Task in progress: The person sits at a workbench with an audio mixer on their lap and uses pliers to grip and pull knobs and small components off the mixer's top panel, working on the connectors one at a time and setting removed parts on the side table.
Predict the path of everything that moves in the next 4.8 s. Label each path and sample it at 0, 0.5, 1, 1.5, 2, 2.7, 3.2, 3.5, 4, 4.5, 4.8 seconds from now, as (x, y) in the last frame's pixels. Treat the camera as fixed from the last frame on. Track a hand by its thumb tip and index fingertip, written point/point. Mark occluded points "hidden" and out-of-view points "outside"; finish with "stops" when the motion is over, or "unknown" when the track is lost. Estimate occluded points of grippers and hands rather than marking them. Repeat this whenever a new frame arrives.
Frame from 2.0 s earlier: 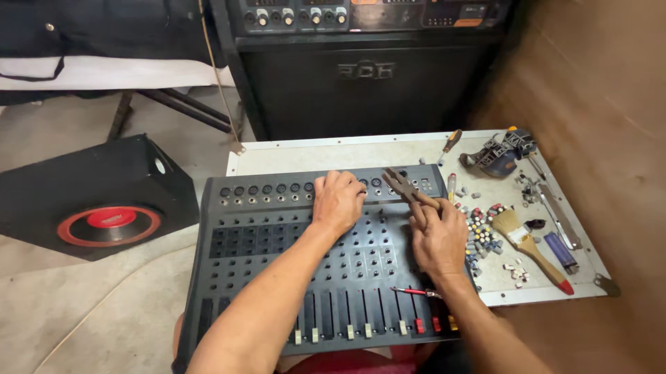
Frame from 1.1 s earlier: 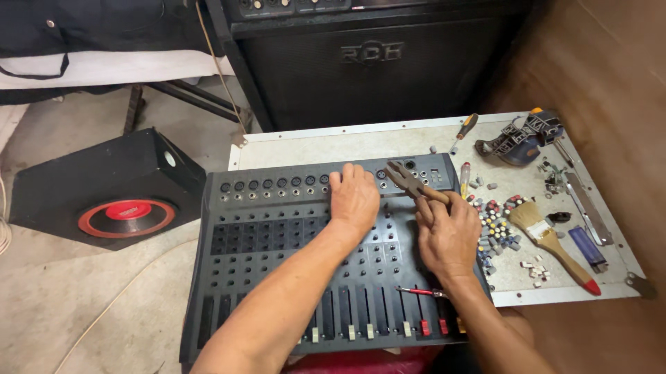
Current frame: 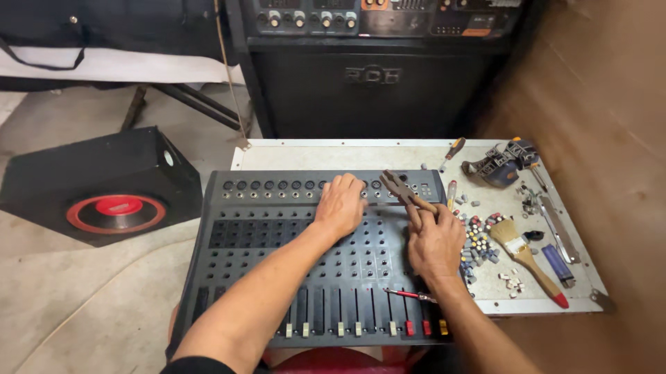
rusty combination pliers: (409, 198) (391, 184) (366, 173) (354, 170) (401, 192) (408, 207) (411, 210) (413, 211) (411, 202) stops
left hand: (363, 203)/(362, 189) (357, 212)/(348, 178) (348, 211)/(340, 184) (347, 208)/(340, 180) (347, 198)/(349, 187) (364, 202)/(364, 198) (363, 202)/(360, 198) (359, 203)/(358, 194) (363, 195)/(364, 186) (371, 187)/(360, 181) (368, 191)/(367, 188)
right hand: (411, 227)/(418, 210) (415, 189)/(418, 183) (364, 180)/(380, 163) (365, 167)/(377, 150) (403, 220)/(406, 198) (412, 236)/(418, 219) (413, 237)/(418, 218) (413, 239)/(420, 220) (415, 227)/(419, 211) (418, 226)/(423, 208) (419, 227)/(425, 210)

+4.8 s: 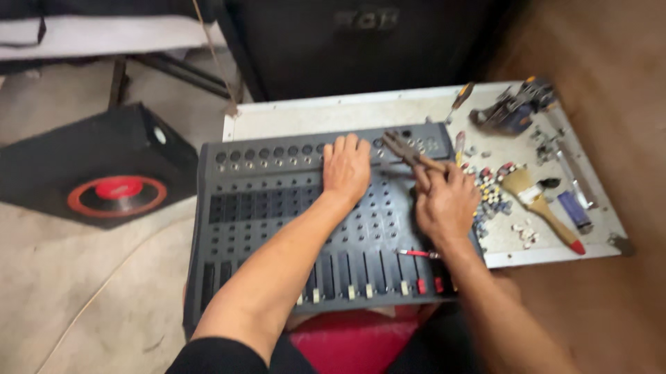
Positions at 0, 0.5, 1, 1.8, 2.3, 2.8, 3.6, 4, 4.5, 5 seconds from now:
rusty combination pliers: (416, 161) (416, 163) (417, 163) (416, 163) (427, 152) (421, 153) stops
red tester screwdriver with clear handle: (425, 255) (425, 255) (425, 255) (425, 255) (425, 255) (425, 255) (434, 253) (433, 250) (385, 225) (352, 195)
left hand: (365, 156)/(364, 152) (364, 160)/(364, 158) (364, 159)/(364, 155) (362, 161)/(365, 152) (364, 154)/(367, 149) (362, 153)/(367, 147) (423, 269)/(421, 260) (422, 263)/(417, 251) (360, 227)/(362, 224) (342, 185)/(339, 174)
right hand: (421, 189)/(426, 172) (421, 192)/(426, 173) (423, 193)/(430, 178) (422, 192)/(430, 175) (426, 177)/(434, 156) (421, 178)/(430, 163) (418, 185)/(426, 169) (417, 185)/(425, 170) (418, 184)/(424, 163) (418, 182)/(426, 164)

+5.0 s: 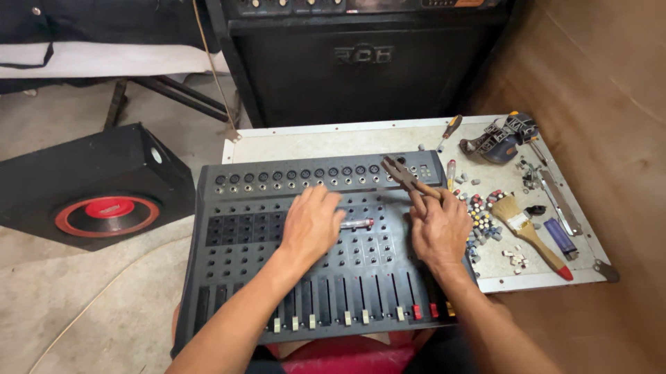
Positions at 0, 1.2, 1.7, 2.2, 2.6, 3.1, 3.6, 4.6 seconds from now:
left hand: (340, 215)/(337, 204) (379, 183)/(377, 181) (365, 182)/(365, 180) (364, 180)/(361, 179) (363, 177)/(362, 174) (366, 177)/(361, 175) (360, 176)/(361, 172) (363, 177)/(365, 169)

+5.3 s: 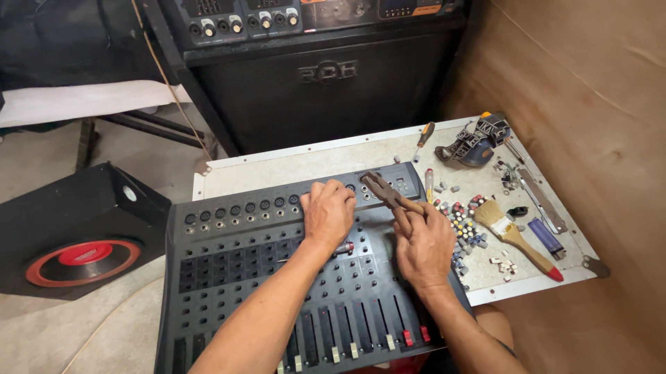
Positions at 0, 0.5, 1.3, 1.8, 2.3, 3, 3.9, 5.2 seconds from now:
rusty combination pliers: (398, 205) (399, 204) (389, 199) (374, 200) (362, 192) (338, 188) (346, 185) (343, 184)
left hand: (353, 200)/(354, 199) (330, 205)/(337, 197) (337, 213)/(339, 199) (328, 218)/(335, 207) (323, 214)/(327, 202) stops
right hand: (398, 228)/(405, 211) (400, 228)/(406, 211) (403, 223)/(406, 203) (402, 206)/(385, 198) (383, 200)/(370, 190) (357, 182)/(366, 168) (375, 190)/(376, 171) (361, 186)/(369, 174)

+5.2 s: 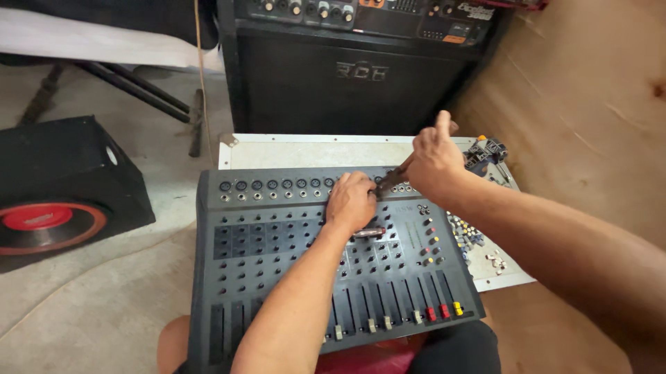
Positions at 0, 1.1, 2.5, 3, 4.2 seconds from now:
rusty combination pliers: (404, 171) (436, 194) (429, 206) (415, 210) (432, 190)
left hand: (371, 195)/(375, 188) (400, 191)/(400, 191) (383, 192)/(392, 185) (382, 193)/(389, 190) (391, 193)/(393, 188)
right hand: (424, 175)/(427, 166) (436, 217)/(440, 201) (442, 227)/(443, 220) (425, 237)/(436, 234) (430, 220)/(434, 197)

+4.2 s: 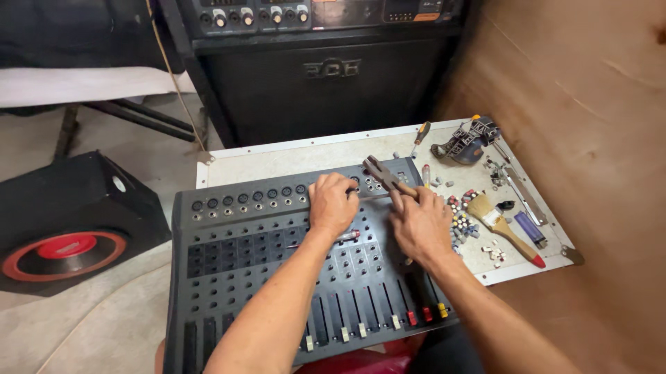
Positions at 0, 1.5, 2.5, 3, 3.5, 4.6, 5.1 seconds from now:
rusty combination pliers: (394, 186) (400, 187) (373, 217) (360, 212) (372, 215) (410, 199) (410, 202)
right hand: (395, 218)/(398, 193) (407, 207)/(408, 192) (369, 239)/(380, 232) (348, 248)/(368, 232) (370, 237)/(375, 226) (407, 236)/(413, 208) (406, 239)/(412, 216)

